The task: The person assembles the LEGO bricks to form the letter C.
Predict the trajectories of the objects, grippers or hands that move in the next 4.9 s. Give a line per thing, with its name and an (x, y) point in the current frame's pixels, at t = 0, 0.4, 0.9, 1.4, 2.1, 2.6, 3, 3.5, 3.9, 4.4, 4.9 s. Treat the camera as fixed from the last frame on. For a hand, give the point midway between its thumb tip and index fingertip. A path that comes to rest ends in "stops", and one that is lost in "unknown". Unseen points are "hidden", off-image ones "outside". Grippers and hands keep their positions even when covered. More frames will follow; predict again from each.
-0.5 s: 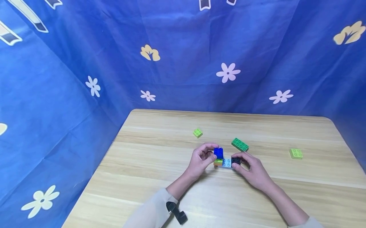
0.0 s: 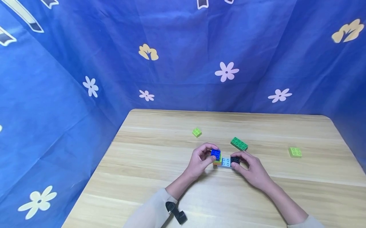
left hand: (207, 154) (209, 155) (210, 155) (211, 156) (211, 156) (211, 156) (211, 156) (210, 155) (195, 139) (188, 133) (189, 134)

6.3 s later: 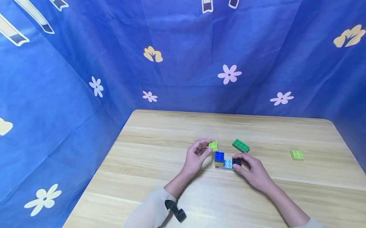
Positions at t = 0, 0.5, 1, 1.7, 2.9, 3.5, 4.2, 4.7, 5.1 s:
dark blue square brick: (219, 156) (219, 156) (219, 156) (219, 156) (221, 162) (226, 165) (229, 166) (228, 166) (226, 162)
lime green square brick: (213, 146) (218, 151) (219, 153) (220, 154) (220, 155) (224, 157) (229, 158) (228, 158) (226, 153)
long dark green brick: (241, 146) (241, 146) (241, 146) (241, 146) (241, 146) (241, 146) (241, 146) (239, 142) (230, 137)
multicolored brick assembly with light blue base: (228, 163) (228, 163) (228, 163) (228, 163) (228, 164) (232, 166) (236, 167) (235, 167) (234, 164)
left hand: (202, 146) (206, 151) (209, 154) (211, 154) (212, 156) (215, 158) (227, 140) (225, 140) (216, 137)
right hand: (224, 162) (224, 162) (224, 162) (224, 162) (224, 163) (227, 164) (233, 167) (233, 167) (230, 164)

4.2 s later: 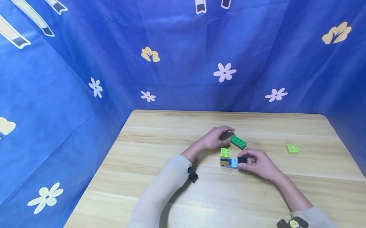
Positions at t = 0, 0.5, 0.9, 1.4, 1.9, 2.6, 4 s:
lime green square brick: (225, 153) (225, 153) (223, 149) (221, 146) (221, 146) (221, 147) (213, 137)
long dark green brick: (238, 142) (235, 138) (226, 132) (231, 144) (232, 146) (233, 147) (223, 136)
multicolored brick assembly with light blue base: (233, 162) (232, 162) (231, 159) (231, 158) (231, 158) (230, 158) (223, 148)
left hand: (224, 137) (222, 137) (212, 133) (218, 144) (218, 146) (219, 148) (210, 137)
right hand: (230, 162) (230, 162) (228, 159) (227, 157) (228, 159) (228, 159) (273, 138)

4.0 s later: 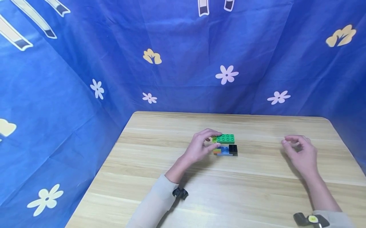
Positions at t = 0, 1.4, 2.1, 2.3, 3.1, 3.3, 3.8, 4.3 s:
lime green square brick: hidden (272, 145) (240, 143) (238, 142) (235, 141) stops
right hand: (276, 141) (261, 146) (227, 144) (225, 143) (221, 141) stops

